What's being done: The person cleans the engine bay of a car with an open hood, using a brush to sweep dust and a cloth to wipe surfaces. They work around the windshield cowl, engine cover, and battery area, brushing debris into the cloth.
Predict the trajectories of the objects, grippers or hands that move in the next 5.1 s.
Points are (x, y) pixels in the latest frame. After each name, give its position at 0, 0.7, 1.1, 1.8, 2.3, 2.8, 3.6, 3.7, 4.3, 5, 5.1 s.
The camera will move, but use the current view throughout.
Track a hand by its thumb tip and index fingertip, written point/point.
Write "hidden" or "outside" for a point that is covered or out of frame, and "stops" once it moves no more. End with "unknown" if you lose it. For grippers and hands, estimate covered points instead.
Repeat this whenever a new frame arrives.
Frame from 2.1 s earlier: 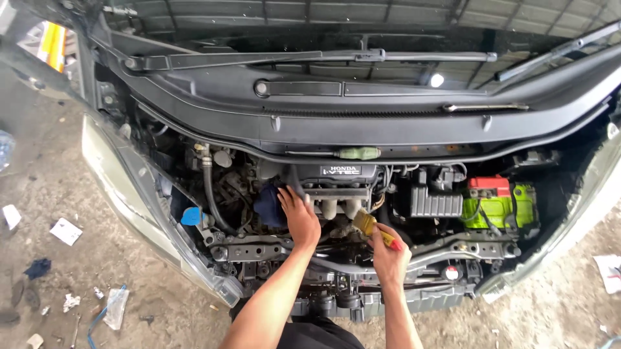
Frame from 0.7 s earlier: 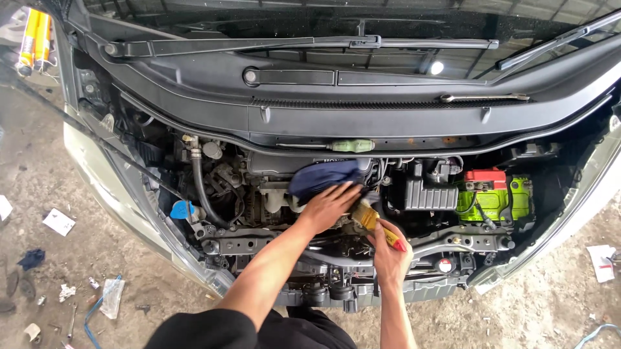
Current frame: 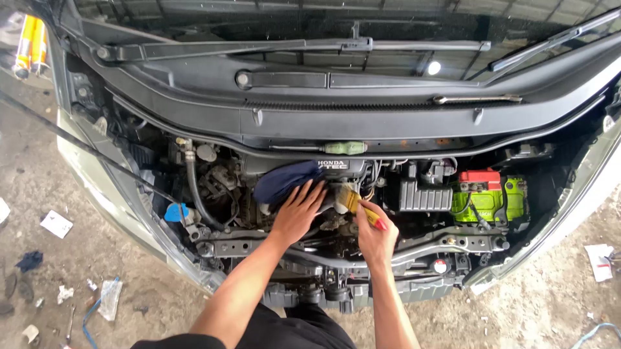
yellow paintbrush with red tip: (360, 207) (345, 192) (328, 179) (413, 132) (421, 121) (439, 121) (464, 121) (411, 130) (434, 153) (469, 148) (417, 148)
navy and gray cloth: (286, 181) (261, 180) (261, 179) (294, 199) (307, 111) (307, 116) (332, 116) stops
left hand: (314, 212)/(325, 192) (297, 215)/(295, 189) (292, 214)/(295, 187) (311, 188)/(308, 194) (330, 127)/(324, 110) (325, 136)/(324, 109) (350, 136)/(352, 111) stops
right hand: (359, 206)/(359, 200) (341, 193)/(341, 188) (323, 176)/(324, 169) (409, 136)/(414, 130) (418, 124)/(421, 120) (431, 126)/(437, 121) (463, 122)/(464, 114) (406, 136)/(409, 129) (436, 151)/(442, 155) (458, 145)/(459, 155) (417, 140)/(416, 143)

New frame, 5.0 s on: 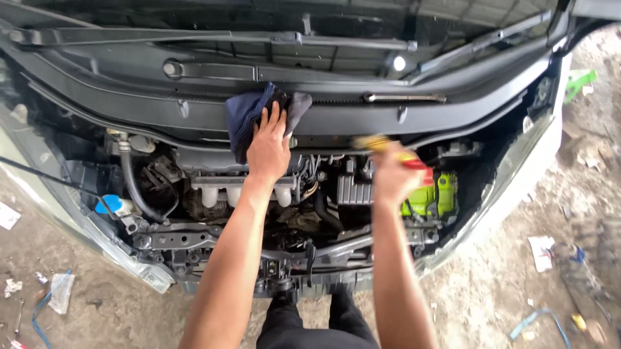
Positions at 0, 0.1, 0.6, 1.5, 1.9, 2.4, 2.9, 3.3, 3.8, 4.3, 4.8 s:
yellow paintbrush with red tip: (388, 152) (341, 152) (427, 173) (419, 191) (429, 187) (429, 185) (450, 187) (453, 187) (446, 178) (505, 120) (512, 119)
navy and gray cloth: (265, 116) (264, 117) (299, 121) (330, 130) (338, 148) (332, 146) (300, 152) (281, 145) (359, 122) (350, 120) (376, 120)
left hand: (286, 138)/(285, 113) (285, 140)/(284, 115) (333, 140)/(325, 117) (345, 154)/(354, 142) (363, 164)/(365, 151) (360, 161)/(360, 151) (332, 160)/(331, 154) (300, 154)/(294, 137) (385, 140)/(389, 117) (381, 134)/(375, 110) (404, 137)/(405, 113)
right hand: (378, 149)/(381, 159) (341, 144)/(341, 147) (434, 176)/(435, 174) (420, 190)/(420, 187) (432, 186)/(430, 183) (434, 185)/(432, 182) (455, 186)/(450, 184) (460, 187)/(456, 184) (452, 181)/(452, 176) (504, 118)/(510, 120) (512, 120)/(516, 117)

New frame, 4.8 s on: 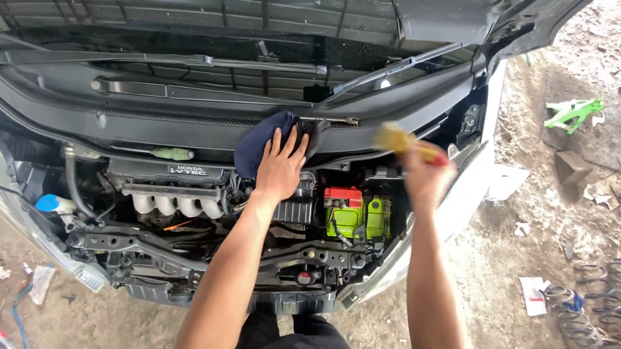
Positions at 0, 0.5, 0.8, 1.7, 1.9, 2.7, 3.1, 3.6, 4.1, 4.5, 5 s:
yellow paintbrush with red tip: (409, 147) (323, 174) (301, 175) (393, 166) (370, 170) (368, 162) (367, 157) (356, 148) (420, 205) (415, 200) (404, 198)
navy and gray cloth: (276, 141) (264, 145) (266, 142) (277, 149) (284, 149) (280, 151) (280, 150) (285, 150) (352, 143) (309, 154) (299, 170)
left hand: (305, 159)/(307, 135) (276, 153)/(287, 140) (276, 151)/(289, 139) (294, 160)/(301, 142) (300, 160)/(304, 142) (300, 160)/(303, 141) (301, 160)/(303, 142) (303, 159)/(304, 141) (385, 157)/(384, 136) (333, 172)/(330, 149) (313, 181)/(313, 166)
right hand: (409, 148)/(413, 146) (334, 189)/(316, 172) (302, 183)/(294, 172) (387, 172)/(386, 160) (367, 177)/(366, 168) (364, 167)/(366, 156) (362, 162)/(366, 155) (352, 147)/(353, 142) (422, 201)/(423, 197) (420, 200)/(416, 196) (405, 194)/(404, 191)

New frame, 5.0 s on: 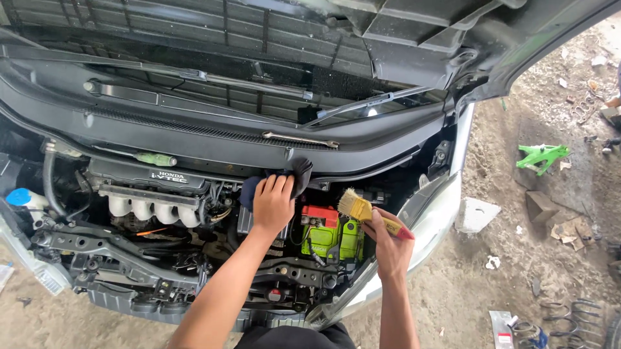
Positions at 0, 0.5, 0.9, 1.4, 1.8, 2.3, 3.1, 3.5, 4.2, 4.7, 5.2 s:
yellow paintbrush with red tip: (373, 214) (354, 199) (386, 202) (416, 204) (418, 156) (452, 136) (406, 169) (433, 158) (464, 192) (473, 178) (484, 162)
navy and gray cloth: (278, 181) (289, 185) (296, 179) (340, 162) (325, 167) (325, 166) (323, 165) (344, 159) (421, 125) (417, 130) (424, 124)
left hand: (291, 192)/(292, 178) (300, 192)/(311, 179) (309, 201)/(314, 175) (374, 183)/(364, 157) (358, 178)/(351, 158) (358, 177)/(349, 158) (357, 176)/(350, 157) (380, 174)/(373, 153) (440, 147)/(447, 130) (437, 146)/(447, 121) (435, 142)/(442, 116)
right hand: (373, 211)/(373, 208) (357, 197)/(358, 192) (390, 199)/(390, 198) (422, 201)/(421, 201) (412, 152)/(415, 152) (450, 138)/(450, 131) (405, 168)/(406, 163) (437, 150)/(437, 160) (472, 188)/(464, 191) (480, 176)/(473, 177) (480, 162)/(485, 157)

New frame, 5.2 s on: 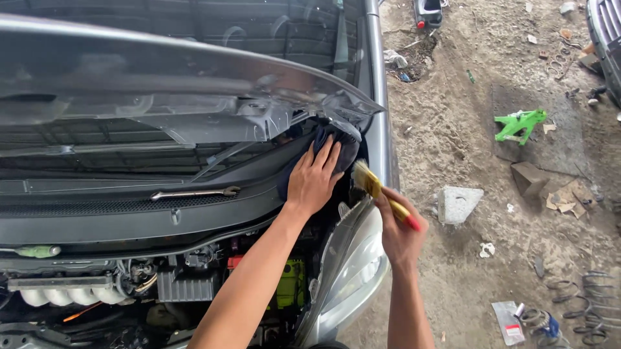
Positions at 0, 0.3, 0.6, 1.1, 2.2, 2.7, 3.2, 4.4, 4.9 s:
yellow paintbrush with red tip: (383, 195) (371, 183) (374, 178) (372, 185) (401, 237) (404, 231) (410, 243) (304, 249) (298, 247)
navy and gray cloth: (322, 155) (302, 171) (287, 176) (287, 177) (369, 175) (367, 180) (342, 193) (244, 217) (246, 216)
left hand: (340, 171)/(338, 143) (321, 184)/(315, 164) (310, 188)/(303, 168) (309, 188)/(303, 169) (358, 195)/(363, 178) (355, 202)/(362, 189) (335, 203)/(340, 197) (261, 240)/(257, 219) (263, 242)/(258, 220)
right hand: (379, 195)/(384, 188) (364, 183)/(362, 180) (368, 176)/(367, 176) (366, 187)/(364, 187) (404, 233)/(401, 231) (409, 226)/(408, 225) (415, 239)/(415, 237) (298, 251)/(299, 246) (293, 243)/(293, 242)

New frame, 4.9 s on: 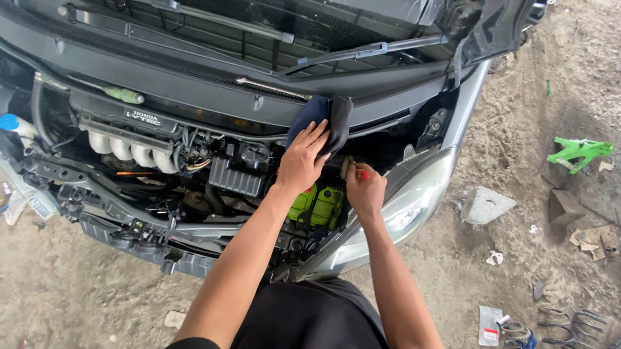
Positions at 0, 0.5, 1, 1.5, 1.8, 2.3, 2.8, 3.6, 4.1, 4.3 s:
yellow paintbrush with red tip: (355, 171) (345, 169) (332, 168) (349, 177) (339, 180) (331, 186) (346, 190) (403, 226) (413, 232) (418, 234)
navy and gray cloth: (321, 123) (322, 125) (322, 124) (322, 124) (324, 125) (324, 125) (325, 126) (344, 158) (350, 160) (352, 165)
left hand: (328, 153)/(331, 131) (324, 152)/(331, 132) (311, 150)/(329, 134) (313, 152)/(329, 136) (313, 151)/(329, 135) (313, 152)/(330, 135) (315, 153)/(330, 135) (357, 177)/(362, 155) (364, 177)/(378, 169) (359, 185)/(364, 182)
right hand: (352, 166)/(350, 166) (344, 165)/(343, 163) (330, 165)/(330, 161) (344, 191)/(342, 179) (331, 190)/(333, 180) (332, 199)/(325, 187) (343, 204)/(340, 194) (394, 228)/(397, 220) (407, 233)/(408, 226) (412, 234)/(413, 228)

